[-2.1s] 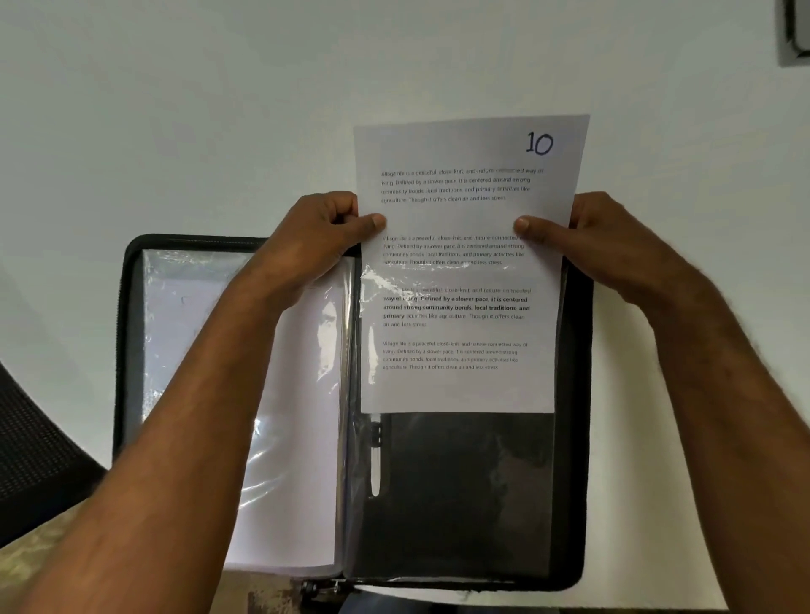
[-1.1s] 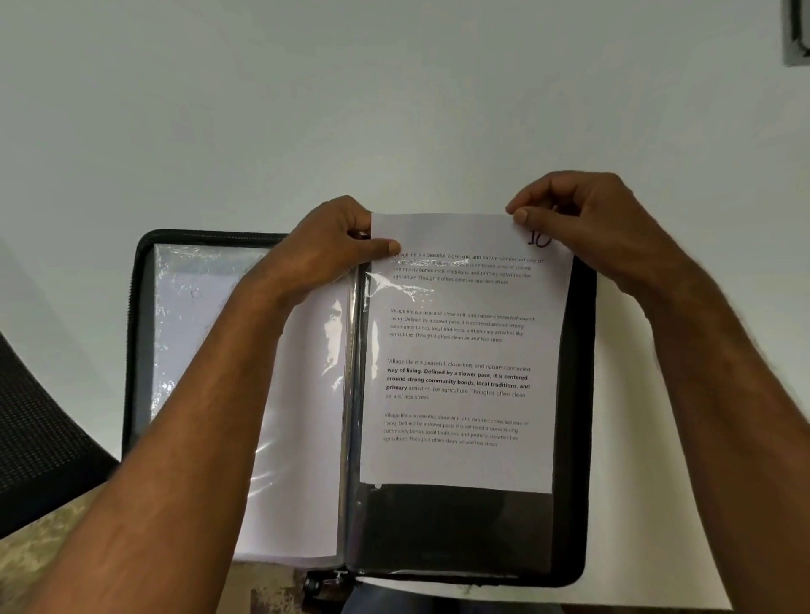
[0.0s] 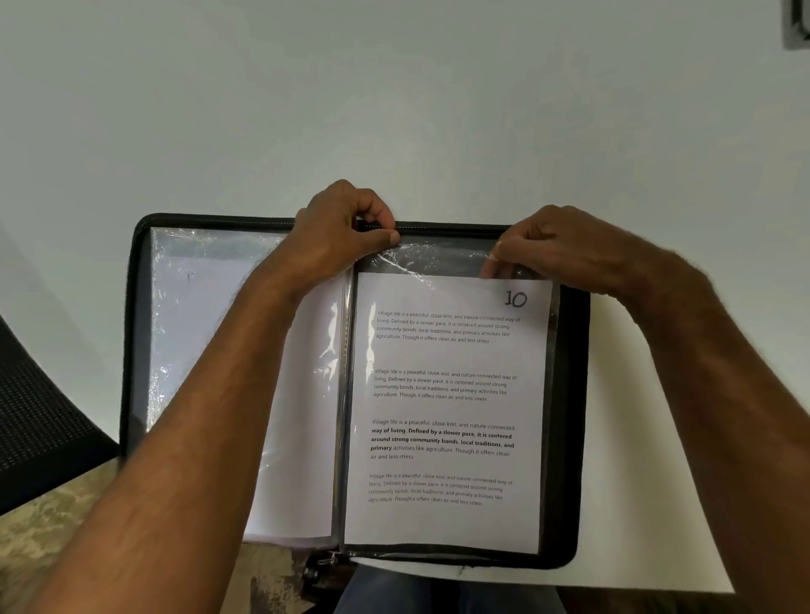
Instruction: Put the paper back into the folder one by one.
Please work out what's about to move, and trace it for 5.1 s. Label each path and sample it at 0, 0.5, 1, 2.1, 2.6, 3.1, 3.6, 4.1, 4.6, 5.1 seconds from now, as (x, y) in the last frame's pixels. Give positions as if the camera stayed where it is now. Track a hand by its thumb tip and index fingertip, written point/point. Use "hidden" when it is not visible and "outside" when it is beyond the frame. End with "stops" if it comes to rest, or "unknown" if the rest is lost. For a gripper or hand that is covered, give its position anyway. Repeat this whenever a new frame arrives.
navy zip folder with plastic sleeves: (348, 390) (349, 392) (352, 393) (349, 427) (343, 456) (339, 426) (340, 415) (349, 397) (345, 393) (331, 414)
left hand: (405, 238)/(395, 234) (394, 228)/(392, 233) (288, 358)/(229, 309) (140, 442)/(147, 449) (437, 463)/(431, 469) (500, 524)/(484, 480) (326, 485)/(327, 454) (180, 482)/(137, 455) (153, 478)/(112, 462) (29, 492)/(60, 491)
right hand: (496, 252)/(487, 279) (494, 269)/(489, 250) (477, 387)/(512, 318) (498, 497)/(505, 423) (536, 467)/(523, 432) (544, 495)/(551, 433) (511, 537)/(539, 464) (501, 540)/(535, 473) (502, 540)/(535, 468) (521, 527)/(541, 473)

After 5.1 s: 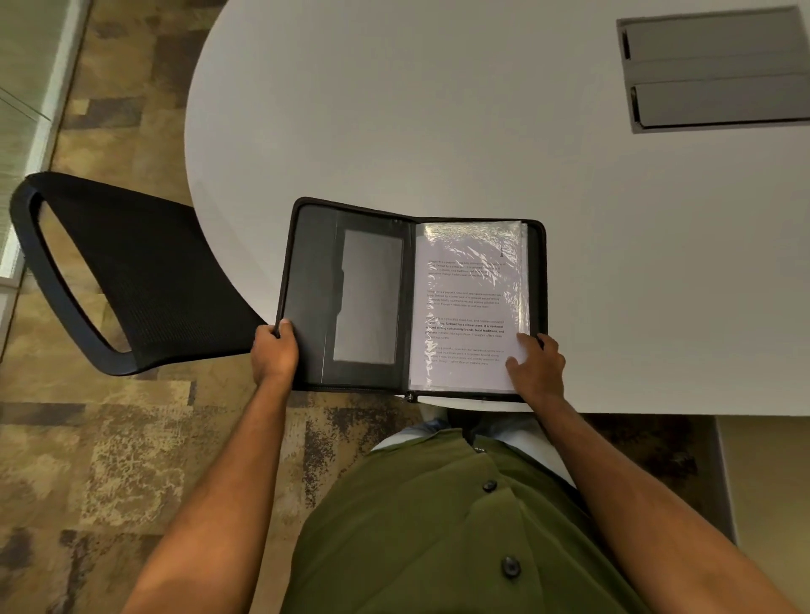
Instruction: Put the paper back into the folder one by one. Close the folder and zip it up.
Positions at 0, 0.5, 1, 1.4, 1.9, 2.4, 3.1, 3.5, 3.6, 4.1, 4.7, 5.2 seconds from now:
navy zip folder with plastic sleeves: (411, 304) (420, 300) (480, 296) (484, 305) (482, 307) (473, 255) (468, 216) stops
left hand: (281, 321)/(281, 334) (326, 291)/(343, 306) (466, 315)/(467, 316) (450, 331)/(423, 319) (430, 327)/(421, 324) (419, 276)/(411, 273) (414, 249)/(405, 239) (404, 283)/(405, 275) (406, 290)/(407, 278) (397, 321)/(407, 318) (402, 318)/(408, 317) (403, 316)/(407, 317)
right hand: (511, 359)/(522, 337) (521, 352)/(529, 337) (546, 320)/(532, 331) (543, 341)/(549, 335) (537, 351)/(540, 338) (528, 296)/(533, 284) (529, 258)/(535, 249) (513, 305)/(526, 299) (504, 309)/(514, 305) (418, 323)/(418, 316) (417, 315)/(413, 317) (422, 316)/(420, 320)

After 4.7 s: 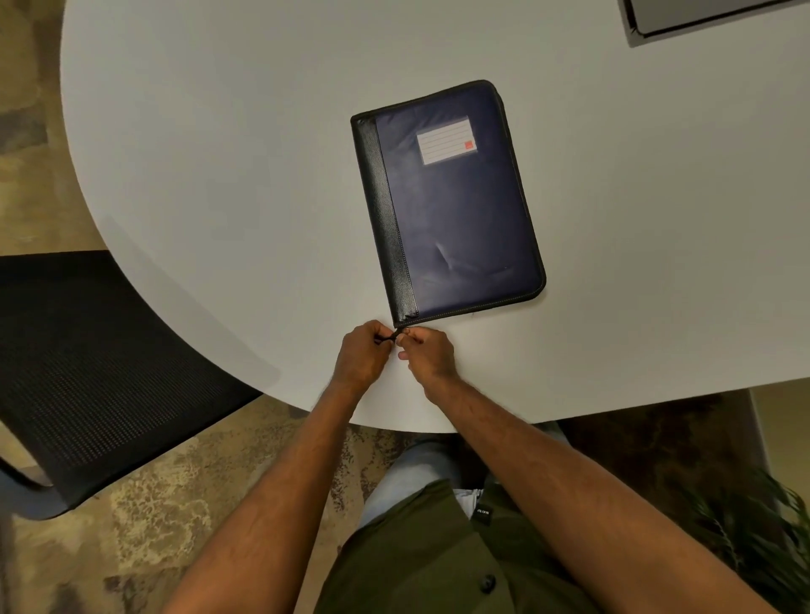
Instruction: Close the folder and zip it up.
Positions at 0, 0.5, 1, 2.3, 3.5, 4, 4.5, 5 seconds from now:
left hand: (386, 343)/(392, 340) (386, 340)/(392, 341) (383, 338)/(387, 340) (410, 256)/(381, 240) (411, 239)/(377, 229) stops
right hand: (403, 336)/(399, 337) (408, 337)/(408, 341) (424, 333)/(430, 344) (547, 289)/(548, 288) (519, 127)/(528, 131) (497, 83)/(498, 84) (437, 86)/(437, 86) (380, 101)/(379, 102)

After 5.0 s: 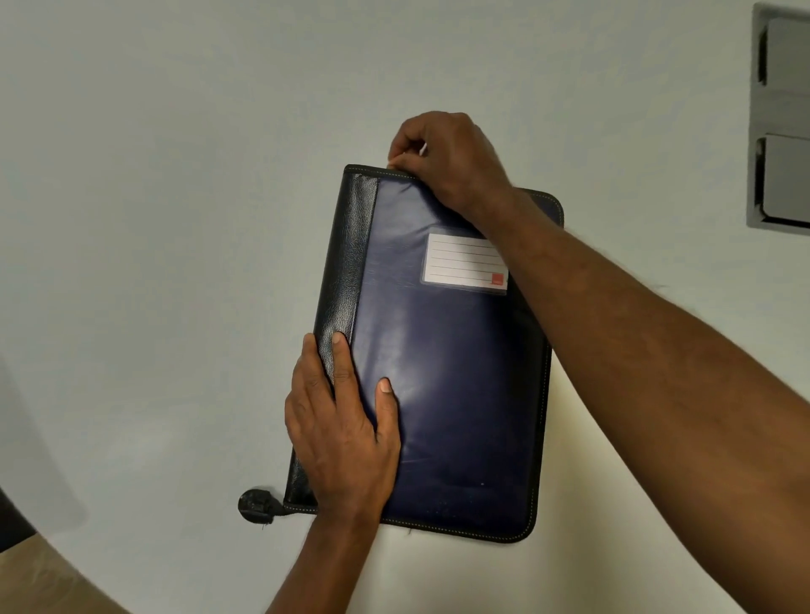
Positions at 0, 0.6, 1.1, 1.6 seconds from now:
left hand: (376, 382)/(328, 341) (372, 383)/(328, 343) (378, 386)/(329, 339) (341, 447)/(321, 367)
right hand: (396, 161)/(397, 160) (371, 153)/(371, 155) (417, 244)/(436, 200) (452, 403)/(498, 342)

